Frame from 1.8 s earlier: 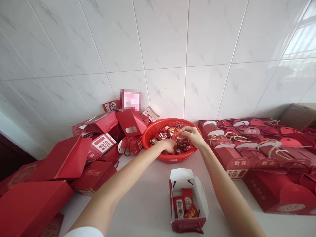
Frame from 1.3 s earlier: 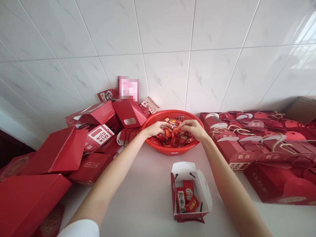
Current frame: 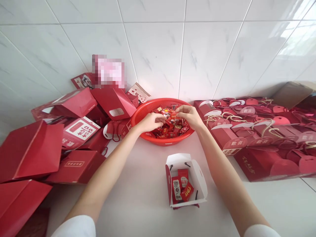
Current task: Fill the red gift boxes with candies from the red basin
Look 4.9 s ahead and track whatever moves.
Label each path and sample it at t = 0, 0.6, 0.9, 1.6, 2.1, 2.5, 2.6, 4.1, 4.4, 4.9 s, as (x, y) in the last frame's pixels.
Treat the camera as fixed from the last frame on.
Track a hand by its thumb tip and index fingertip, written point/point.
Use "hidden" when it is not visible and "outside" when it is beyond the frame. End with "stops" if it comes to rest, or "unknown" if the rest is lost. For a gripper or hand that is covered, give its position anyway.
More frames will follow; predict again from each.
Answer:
small red gift box with cord handles: (185, 183) (185, 183) (185, 183) (185, 183) (185, 183) (185, 183) (185, 183) (181, 184) (180, 180) (179, 176)
small handful of wrapped candies: (175, 116) (176, 118) (176, 118) (175, 113) (181, 113) (188, 179) (184, 195) hidden hidden hidden
left hand: (165, 126)/(168, 121) (163, 141)/(167, 138) (165, 140)/(170, 138) (170, 120)/(173, 112) (179, 136)/(176, 137) (175, 167)/(168, 161) (174, 171)/(165, 168) (183, 199)/(184, 174) (176, 191)/(177, 177) (179, 187)/(179, 171)
right hand: (174, 114)/(176, 113) (174, 115)/(174, 115) (174, 116)/(174, 116) (171, 115)/(174, 115) (180, 107)/(180, 105) (189, 168)/(175, 165) (184, 165)/(174, 163) (192, 186)/(188, 159) (187, 184)/(189, 152) (196, 173)/(191, 165)

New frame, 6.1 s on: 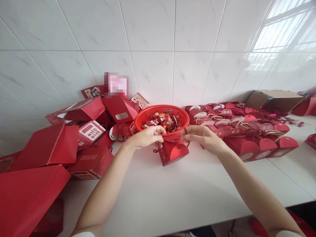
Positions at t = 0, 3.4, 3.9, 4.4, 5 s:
tall red gift box with a window: (50, 146) (50, 146) (93, 150) (131, 153) (166, 156)
left hand: (165, 141)/(165, 137) (154, 111)/(154, 110) unknown
right hand: (184, 137)/(182, 136) (218, 140)/(213, 138) (187, 193)/(186, 198) (185, 187)/(183, 188) (184, 128)/(178, 131)

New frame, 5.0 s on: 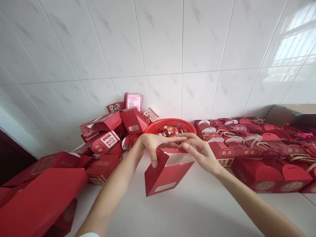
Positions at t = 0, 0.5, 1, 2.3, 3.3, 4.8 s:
tall red gift box with a window: (168, 171) (167, 173) (175, 170) (172, 174) stops
large handful of wrapped candies: hidden hidden hidden (172, 130) (175, 128) (183, 129)
left hand: (154, 172)/(188, 142) (152, 173)/(182, 153) (165, 149)/(180, 138) (172, 150)/(173, 147) (177, 131)/(177, 131) (172, 133)/(173, 129)
right hand: (184, 145)/(179, 148) (176, 150)/(174, 155) (176, 143)/(178, 152) (172, 130)/(172, 132) (175, 129)/(177, 128) (183, 122)/(184, 123)

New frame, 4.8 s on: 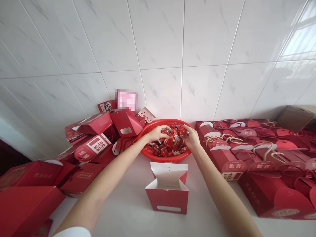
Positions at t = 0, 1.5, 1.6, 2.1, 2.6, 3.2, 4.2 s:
large handful of wrapped candies: (183, 134) (176, 135) (177, 135) (176, 134) (180, 134) stops
left hand: (169, 137)/(171, 133) (169, 134)/(171, 128) (170, 134)/(171, 129) (175, 131)/(174, 128) (164, 146)/(164, 140) (161, 137)/(165, 130) (169, 149)/(168, 145)
right hand: (182, 125)/(185, 127) (177, 129)/(177, 129) (177, 129)/(177, 129) (174, 131)/(176, 130) (179, 128)/(181, 128) stops

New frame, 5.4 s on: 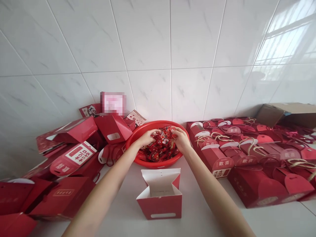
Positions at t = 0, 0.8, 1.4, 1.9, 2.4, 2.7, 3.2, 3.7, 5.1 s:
tall red gift box with a window: (160, 197) (160, 197) (160, 197) (160, 197) (160, 197) (160, 197) (160, 197) (160, 197) (159, 182)
large handful of wrapped candies: (169, 134) (166, 134) (164, 137) (170, 136) (169, 133) (169, 134) (165, 131) (169, 132) (154, 163)
left hand: (154, 141)/(161, 132) (158, 133)/(156, 131) (163, 133)/(161, 132) (158, 153)/(159, 150) (162, 137)/(160, 136) (162, 131)/(161, 131) (159, 123)/(162, 126) (160, 144)/(163, 143) (154, 181)/(159, 161)
right hand: (171, 130)/(172, 128) (169, 130)/(171, 130) (164, 136)/(166, 134) (170, 131)/(172, 130) (172, 131)/(172, 129) (170, 131)/(171, 130) (168, 130)/(169, 129) (169, 129)/(170, 127) (156, 163)/(149, 163)

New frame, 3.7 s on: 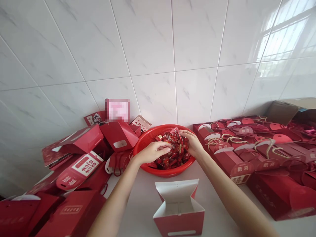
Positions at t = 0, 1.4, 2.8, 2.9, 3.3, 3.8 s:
tall red gift box with a window: (179, 212) (174, 195) (180, 180) (180, 183) (176, 174) (175, 181)
large handful of wrapped candies: (178, 137) (168, 173) hidden hidden hidden hidden
left hand: (171, 150)/(173, 149) (171, 194)/(172, 170) (167, 169)/(170, 156) (164, 162)/(164, 144) (164, 165)/(157, 134) (166, 166)/(159, 139)
right hand: (179, 133)/(179, 131) (172, 173)/(163, 173) (189, 179)/(176, 150) (186, 173)/(173, 151) (185, 165)/(178, 150) (182, 160)/(174, 146)

